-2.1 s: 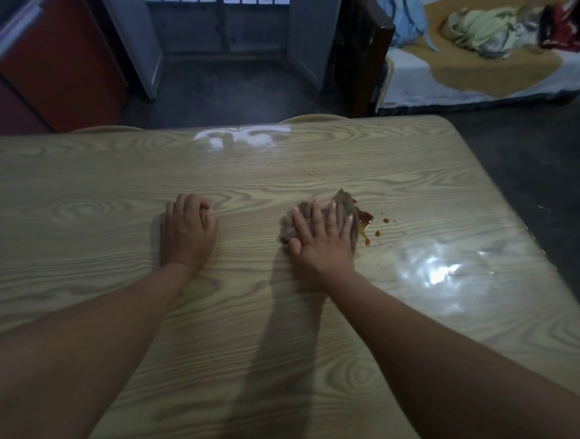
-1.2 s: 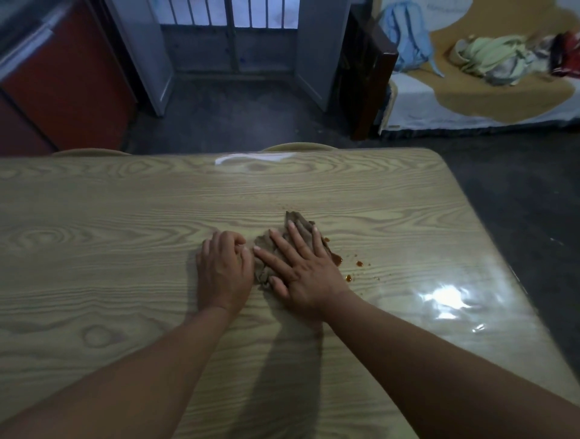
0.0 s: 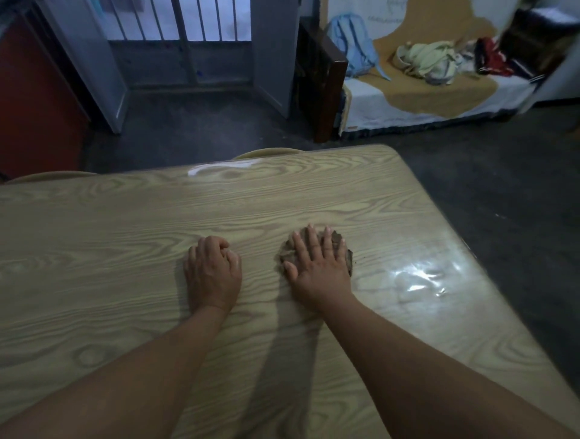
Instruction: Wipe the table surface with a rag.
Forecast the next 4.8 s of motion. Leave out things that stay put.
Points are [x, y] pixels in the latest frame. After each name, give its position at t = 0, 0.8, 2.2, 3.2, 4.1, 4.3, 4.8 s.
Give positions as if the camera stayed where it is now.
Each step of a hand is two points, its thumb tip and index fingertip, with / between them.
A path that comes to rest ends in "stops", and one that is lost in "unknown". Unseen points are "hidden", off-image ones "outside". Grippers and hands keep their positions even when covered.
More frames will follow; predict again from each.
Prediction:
brown rag: [317, 251] [327, 272] [308, 267] [379, 292] [337, 334] [320, 338] [310, 243]
left hand: [228, 252]/[226, 251] [228, 255]/[226, 251] [230, 255]/[227, 252] [218, 288]/[220, 273] [243, 284]/[246, 272] [279, 264]/[282, 255] [267, 222]/[267, 215]
right hand: [286, 258]/[296, 228] [304, 290]/[304, 261] [325, 254]/[329, 251] [351, 305]/[358, 272] [302, 362]/[304, 321] [307, 377]/[287, 336] [287, 264]/[283, 240]

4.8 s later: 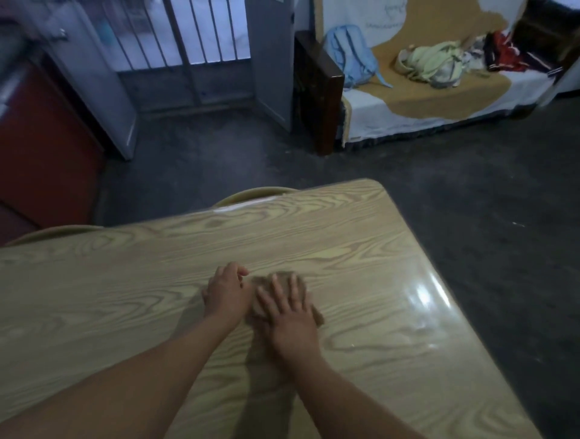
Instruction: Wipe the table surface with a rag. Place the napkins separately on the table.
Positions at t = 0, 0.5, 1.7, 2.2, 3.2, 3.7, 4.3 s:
brown rag: [286, 299] [275, 257] outside [284, 414] outside outside outside
left hand: [242, 281]/[244, 271] [168, 286]/[169, 278] [42, 420]/[51, 404] outside outside outside outside
right hand: [261, 324]/[260, 296] [244, 261]/[254, 241] outside outside/[247, 416] outside outside outside

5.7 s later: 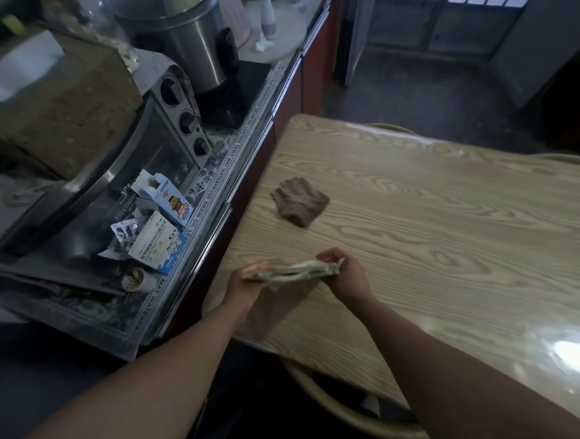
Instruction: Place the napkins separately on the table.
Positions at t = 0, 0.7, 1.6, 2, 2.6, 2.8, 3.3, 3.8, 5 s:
green and white patterned napkin: [294, 269] [338, 324] [362, 324] [336, 310] [369, 324] [376, 326] [376, 321] [376, 321] [374, 316]
green and white patterned napkin: hidden hidden [333, 334] [258, 281] [302, 270] [317, 271] [330, 265] [339, 268] [538, 387]
left hand: [271, 278]/[273, 271] [330, 334]/[319, 326] [323, 333]/[316, 328] [240, 286]/[240, 285] [284, 277]/[283, 272] [298, 276]/[297, 271] [310, 270]/[310, 267] [318, 271]/[318, 268] [501, 365]/[462, 345]
right hand: [316, 272]/[317, 261] [372, 328]/[384, 323] [401, 331]/[405, 337] [357, 340]/[359, 342] [399, 351]/[403, 365] [408, 353]/[409, 364] [399, 347]/[407, 359] [403, 350]/[412, 365] [553, 401]/[546, 401]

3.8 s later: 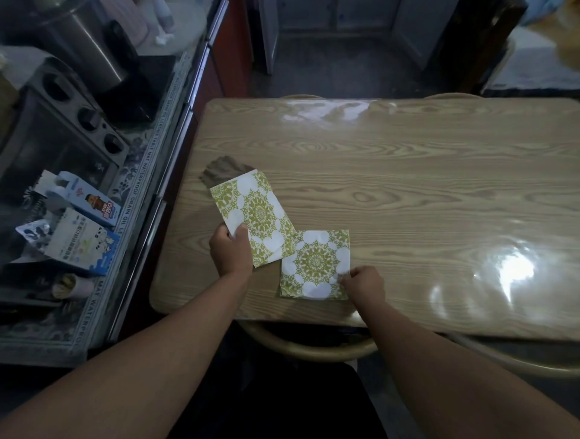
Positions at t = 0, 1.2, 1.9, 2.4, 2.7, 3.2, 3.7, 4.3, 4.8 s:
green and white patterned napkin: [257, 215] [412, 266] [525, 277] [531, 278] [534, 274] [539, 275] [539, 276] [538, 266] [538, 266]
green and white patterned napkin: hidden hidden [494, 264] [493, 233] [503, 230] [517, 226] [520, 220] outside outside
green and white patterned napkin: hidden hidden [467, 251] [466, 215] [475, 210] [487, 207] [489, 201] outside outside
left hand: [242, 224]/[244, 223] [407, 260]/[383, 259] [503, 249]/[470, 258] [486, 220]/[476, 230] [492, 218]/[492, 228] [505, 216]/[504, 227] [510, 210]/[504, 218] outside outside
right hand: [338, 277]/[345, 286] [453, 279]/[449, 281] [571, 289]/[564, 290] outside outside outside outside outside outside

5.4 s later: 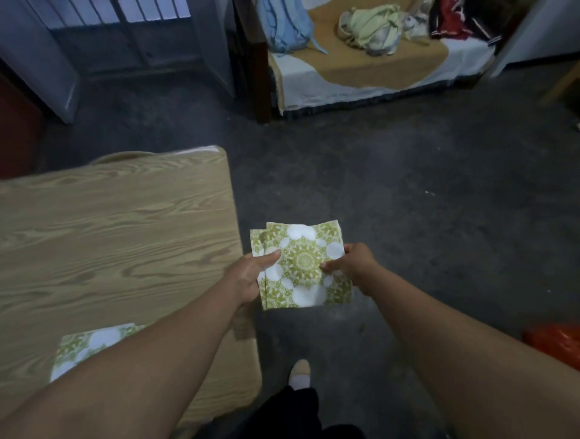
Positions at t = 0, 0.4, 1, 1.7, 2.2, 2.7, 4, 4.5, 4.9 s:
green and white patterned napkin: [304, 262] [302, 208] [261, 150] [165, 93] [113, 102] [91, 155] [107, 194] [110, 194] [111, 196]
green and white patterned napkin: [259, 249] [260, 204] [226, 158] [136, 105] [106, 119] [100, 171] [122, 190] [118, 194] [117, 198]
left hand: [283, 257]/[285, 254] [289, 212]/[287, 207] [249, 152]/[246, 154] [150, 95]/[150, 101] [110, 105]/[108, 115] [96, 159]/[98, 169] [129, 182]/[135, 191] [125, 185]/[132, 196] [125, 190]/[131, 201]
right hand: [318, 267]/[326, 258] [318, 207]/[322, 197] [276, 142]/[278, 138] [177, 83]/[177, 83] [115, 90]/[112, 90] [79, 137]/[76, 144] [79, 187]/[78, 193] [81, 188]/[81, 192] [83, 189]/[81, 196]

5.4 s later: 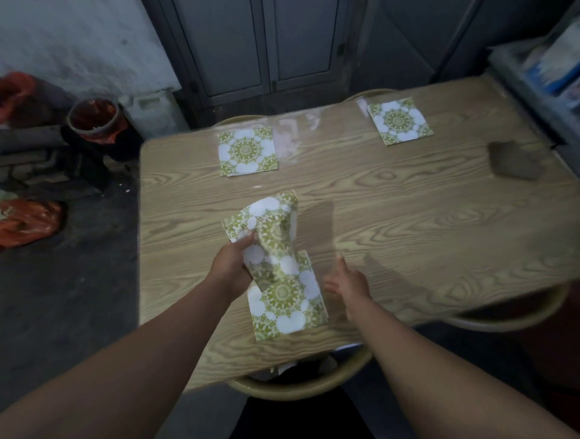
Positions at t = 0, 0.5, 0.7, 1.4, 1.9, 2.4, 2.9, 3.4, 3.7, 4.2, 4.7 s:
green and white patterned napkin: [269, 235] [340, 275] [372, 279] [505, 244] [502, 235] [500, 235] [498, 236] [499, 236] [496, 238] [489, 242] [492, 244]
left hand: [253, 236]/[262, 233] [319, 261]/[320, 266] [353, 266]/[353, 271] [490, 235]/[477, 232] [471, 238]/[449, 228] [468, 252]/[461, 243] [467, 250]/[455, 244] [467, 255]/[459, 249] [459, 254]/[452, 251] [459, 261]/[446, 257] [462, 264]/[467, 262]
right hand: [336, 253]/[327, 271] [358, 282]/[362, 277] [394, 290]/[395, 286] [524, 247]/[520, 246] [524, 239]/[523, 240] [527, 238]/[526, 240] [526, 237]/[524, 239] [526, 238]/[526, 242] [523, 241]/[525, 242] [512, 246]/[517, 245] [520, 246]/[528, 240]

